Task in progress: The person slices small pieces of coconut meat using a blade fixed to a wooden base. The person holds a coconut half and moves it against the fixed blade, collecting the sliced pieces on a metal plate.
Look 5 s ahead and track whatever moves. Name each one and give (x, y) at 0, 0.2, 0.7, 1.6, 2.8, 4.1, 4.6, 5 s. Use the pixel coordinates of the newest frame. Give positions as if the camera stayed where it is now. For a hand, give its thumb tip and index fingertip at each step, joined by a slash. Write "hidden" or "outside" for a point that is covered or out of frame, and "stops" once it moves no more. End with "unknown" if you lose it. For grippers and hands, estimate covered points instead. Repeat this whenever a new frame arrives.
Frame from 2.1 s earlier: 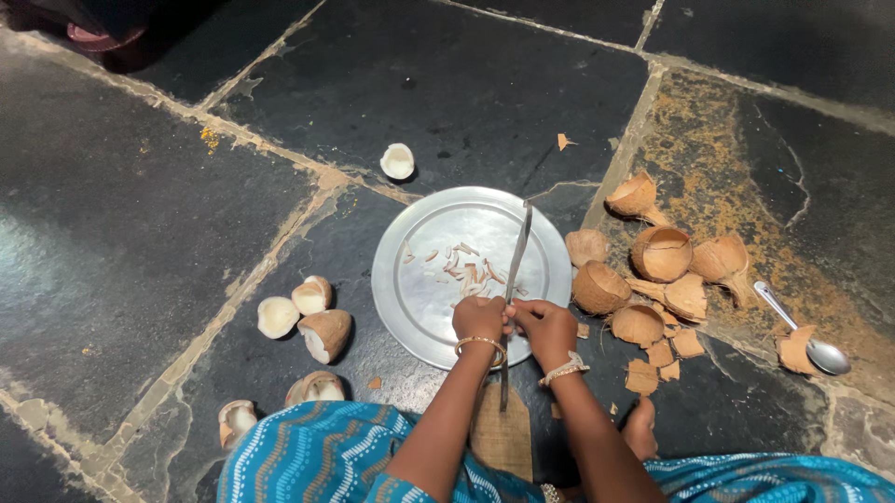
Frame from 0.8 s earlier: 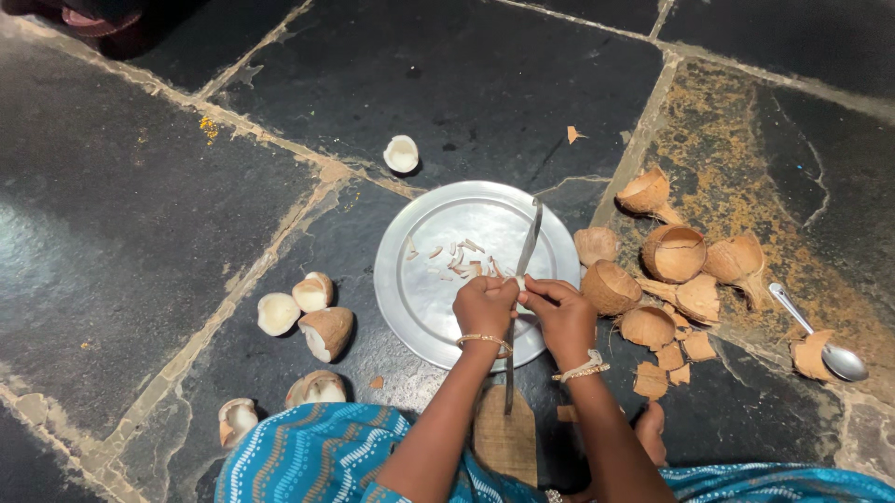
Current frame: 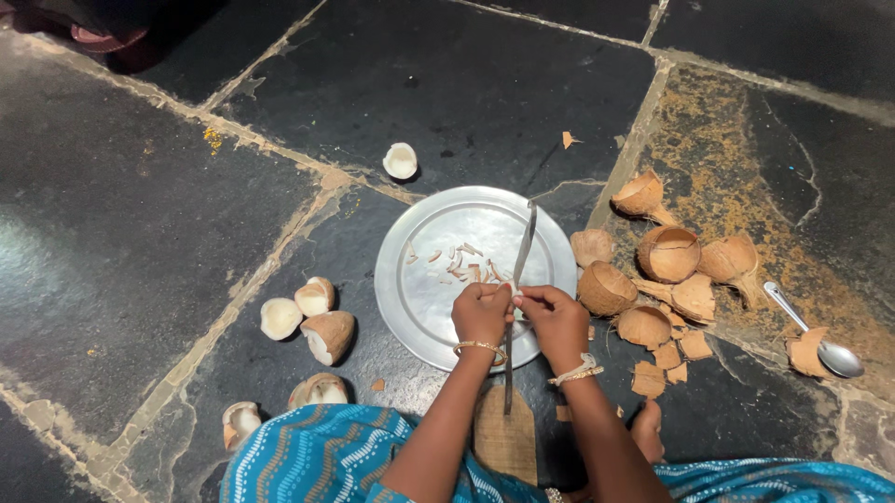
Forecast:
left hand: (508, 285)/(504, 294) (503, 279)/(502, 288) (509, 278)/(508, 285) (515, 277)/(515, 284) (504, 297)/(498, 305) (513, 278)/(512, 290) (504, 299)/(507, 314) (516, 292)/(517, 297)
right hand: (517, 299)/(523, 290) (529, 288)/(528, 285) (522, 289)/(526, 282) (520, 295)/(528, 273) (513, 308)/(522, 301) (520, 292)/(524, 280) (516, 305)/(522, 296) (534, 300)/(536, 286)

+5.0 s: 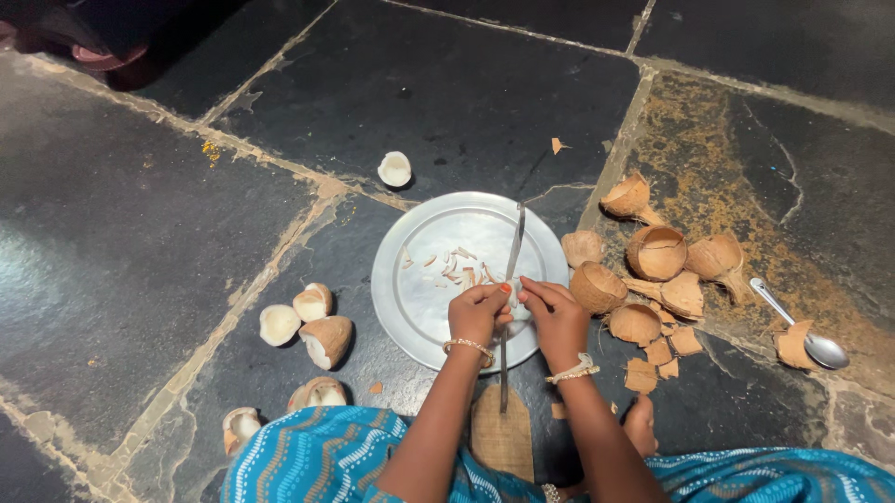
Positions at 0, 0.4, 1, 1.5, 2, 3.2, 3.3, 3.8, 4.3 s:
small coconut meat piece: (513, 292) (513, 278) (511, 276) (510, 286) (529, 275) (519, 271) (519, 270) (517, 262) (516, 263)
left hand: (506, 287)/(508, 292) (507, 277)/(509, 279) (504, 273)/(507, 283) (503, 283)/(504, 293) (525, 286)/(522, 271) (514, 273)/(515, 262) (514, 273)/(514, 263) (513, 263)/(513, 257) (512, 265)/(513, 259)
right hand: (523, 294)/(525, 280) (515, 293)/(520, 269) (515, 283)/(517, 272) (511, 298)/(512, 288) (534, 284)/(530, 267) (526, 280)/(526, 264) (525, 279)/(524, 263) stops

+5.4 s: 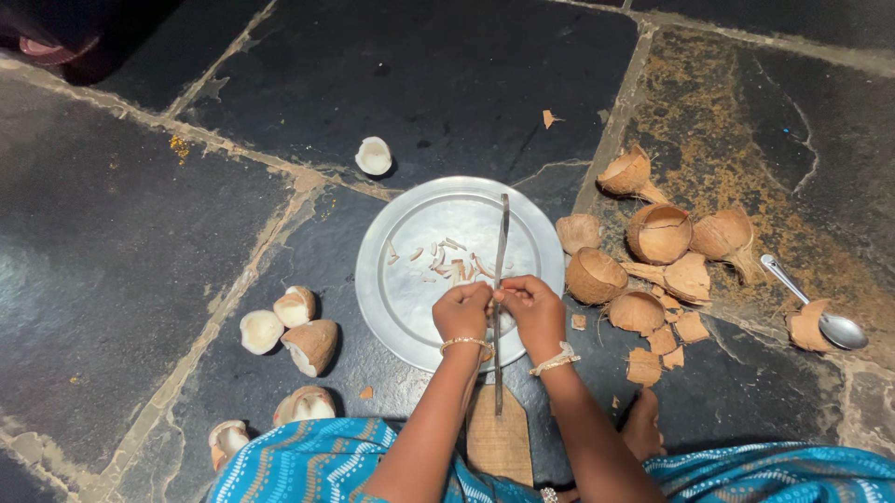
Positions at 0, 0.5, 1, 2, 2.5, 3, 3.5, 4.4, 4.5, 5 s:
small coconut meat piece: (494, 293) (509, 286) (514, 288) (506, 285) (504, 279) (503, 276) (501, 278) (496, 295) (497, 291) (502, 276)
left hand: (487, 287)/(488, 288) (502, 284)/(506, 279) (500, 286)/(508, 288) (503, 289)/(504, 284) (496, 282)/(500, 286) (495, 276)/(499, 280) (493, 276)/(496, 283) (486, 295)/(484, 293) (487, 291)/(488, 289) (492, 277)/(495, 274)
right hand: (497, 294)/(504, 285) (581, 281)/(583, 262) (522, 292)/(523, 278) (512, 287)/(513, 279) (505, 297)/(509, 269) (506, 287)/(508, 269) (503, 286)/(507, 270) (512, 299)/(512, 284) (511, 301)/(511, 285) (501, 290)/(509, 266)

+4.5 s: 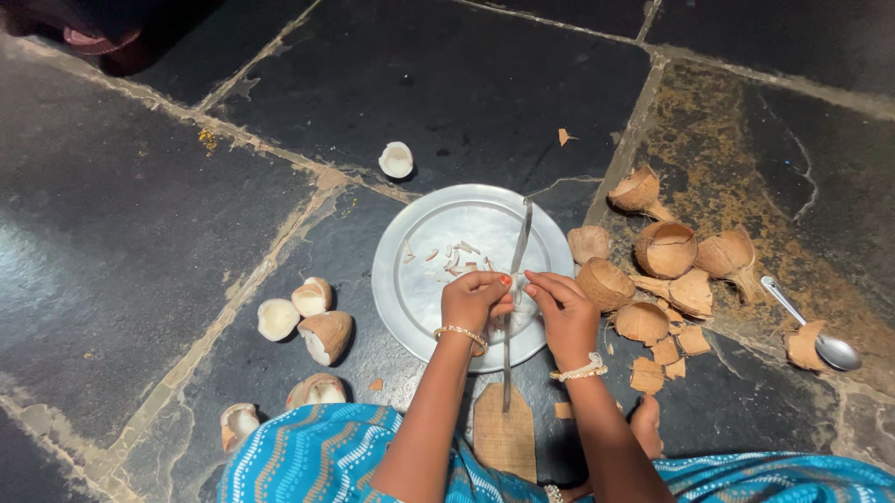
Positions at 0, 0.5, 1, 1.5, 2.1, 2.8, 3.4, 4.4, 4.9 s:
large brown-skinned coconut meat half: (317, 391) (317, 391) (317, 391) (317, 391) (317, 391) (317, 391) (317, 391) (387, 369) (496, 328)
left hand: (505, 281)/(506, 280) (511, 267)/(514, 266) (509, 270)/(512, 271) (510, 284)/(507, 283) (516, 263)/(516, 263) (504, 280)/(503, 291) (422, 271)/(423, 280) (402, 335)/(385, 359) (481, 314)/(479, 317)
right hand: (529, 289)/(530, 274) (521, 278)/(529, 256) (520, 275)/(522, 265) (532, 285)/(535, 269) (523, 274)/(531, 253) (513, 288)/(519, 282) (539, 291)/(538, 278) (490, 309)/(485, 300) (495, 311)/(504, 274)

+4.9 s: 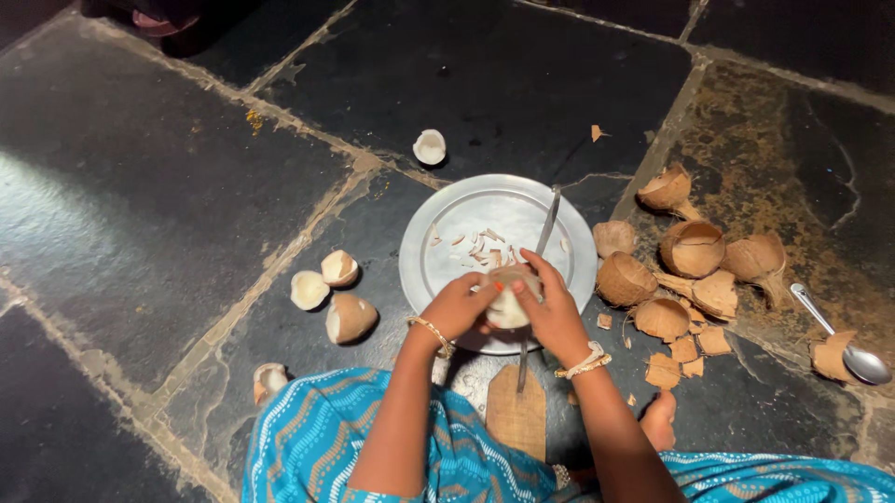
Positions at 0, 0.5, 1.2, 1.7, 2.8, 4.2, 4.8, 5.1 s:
large brown-skinned coconut meat half: (510, 296) (515, 291) (578, 363) (535, 294) (559, 272) (541, 244) (532, 278) (529, 289)
curved white coconut meat chunk: hidden hidden (473, 348) (368, 280) stops
left hand: (498, 286)/(495, 290) (507, 284)/(501, 273) (491, 347)/(504, 347) (363, 273)/(323, 270) (541, 264)/(536, 249) (531, 230)/(527, 239) (509, 268)/(507, 287) (512, 270)/(508, 282)
right hand: (511, 283)/(523, 249) (524, 283)/(519, 269) (558, 364)/(538, 367) (553, 283)/(528, 248) (562, 265)/(566, 256) (552, 237)/(552, 234) (539, 265)/(538, 270) (541, 271)/(541, 273)

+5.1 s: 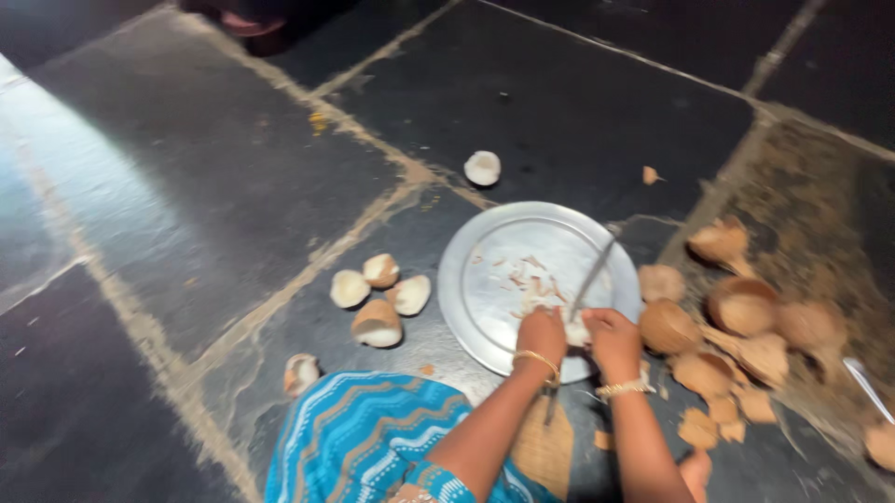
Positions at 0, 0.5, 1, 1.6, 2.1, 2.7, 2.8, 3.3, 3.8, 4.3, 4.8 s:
large brown-skinned coconut meat half: (576, 331) (575, 324) (608, 303) (594, 312) (601, 304) (589, 299) (584, 304) (581, 310) (610, 282) (593, 293) (597, 313)
left hand: (557, 308)/(549, 319) (539, 305)/(532, 314) (464, 290)/(460, 290) (593, 303)/(582, 304) (591, 284)/(581, 310) (578, 278)/(574, 311) (569, 288)/(564, 316) (568, 295)/(557, 314) (590, 259)/(585, 273) (579, 266)/(574, 284) (508, 294)/(497, 311)
right hand: (587, 313)/(585, 315) (590, 309)/(590, 314) (624, 318)/(623, 293) (603, 312)/(602, 298) (615, 299)/(606, 294) (603, 289)/(599, 290) (600, 295)/(593, 296) (596, 301)/(596, 303) (615, 277)/(623, 275) (605, 284)/(604, 288) (608, 306)/(602, 306)

